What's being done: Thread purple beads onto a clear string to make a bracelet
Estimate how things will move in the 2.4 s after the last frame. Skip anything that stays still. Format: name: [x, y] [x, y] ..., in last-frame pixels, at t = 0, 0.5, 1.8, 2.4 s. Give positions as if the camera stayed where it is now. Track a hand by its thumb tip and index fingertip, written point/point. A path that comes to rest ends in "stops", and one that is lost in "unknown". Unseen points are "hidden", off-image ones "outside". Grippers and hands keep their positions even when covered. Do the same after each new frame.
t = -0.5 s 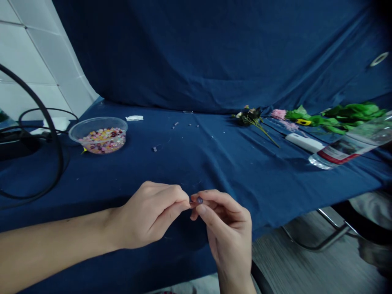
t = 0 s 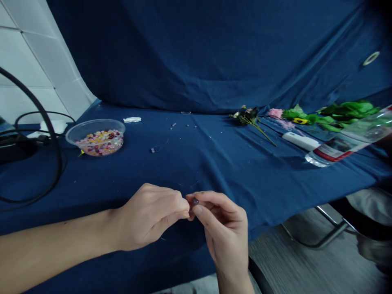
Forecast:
left hand: [184, 210]/[185, 222] [183, 207]/[182, 220] [187, 204]/[186, 213] [190, 200]/[189, 212]

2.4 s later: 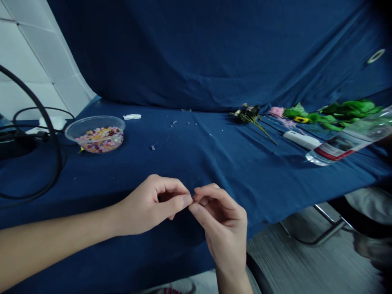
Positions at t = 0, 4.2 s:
left hand: [191, 197]/[189, 209] [175, 165]/[185, 175]
right hand: [191, 203]/[196, 193] [193, 215]/[195, 220]

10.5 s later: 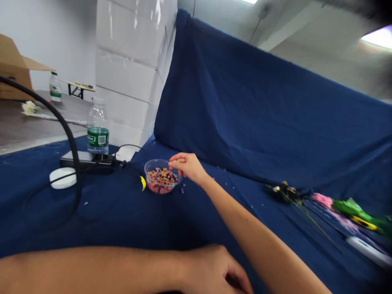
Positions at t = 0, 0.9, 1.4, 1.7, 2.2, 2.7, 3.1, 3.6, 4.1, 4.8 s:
clear string: hidden hidden [253, 293] outside outside outside outside outside outside outside
left hand: outside [249, 281]/[248, 293] [250, 288]/outside [243, 285]/outside [253, 293]/outside outside outside outside outside outside
right hand: [169, 159]/[170, 161] [235, 251]/[236, 259] outside outside unknown

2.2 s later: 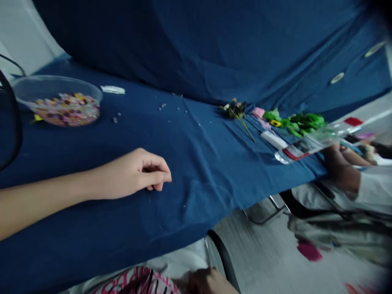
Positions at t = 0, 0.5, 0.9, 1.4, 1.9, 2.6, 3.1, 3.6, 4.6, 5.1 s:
purple bead: hidden [204, 223] [183, 179] [179, 186] [173, 189] stops
clear string: [171, 180] [169, 182] [168, 183] [166, 187] [164, 190] stops
left hand: [171, 177]/[166, 186] [171, 193]/[164, 212] [164, 177]/[160, 194] [160, 185]/[155, 199] [155, 188]/[146, 202] [155, 187]/[142, 202] [155, 187]/[141, 203] [156, 189]/[143, 206] [155, 188]/[143, 204] [153, 185]/[141, 203]

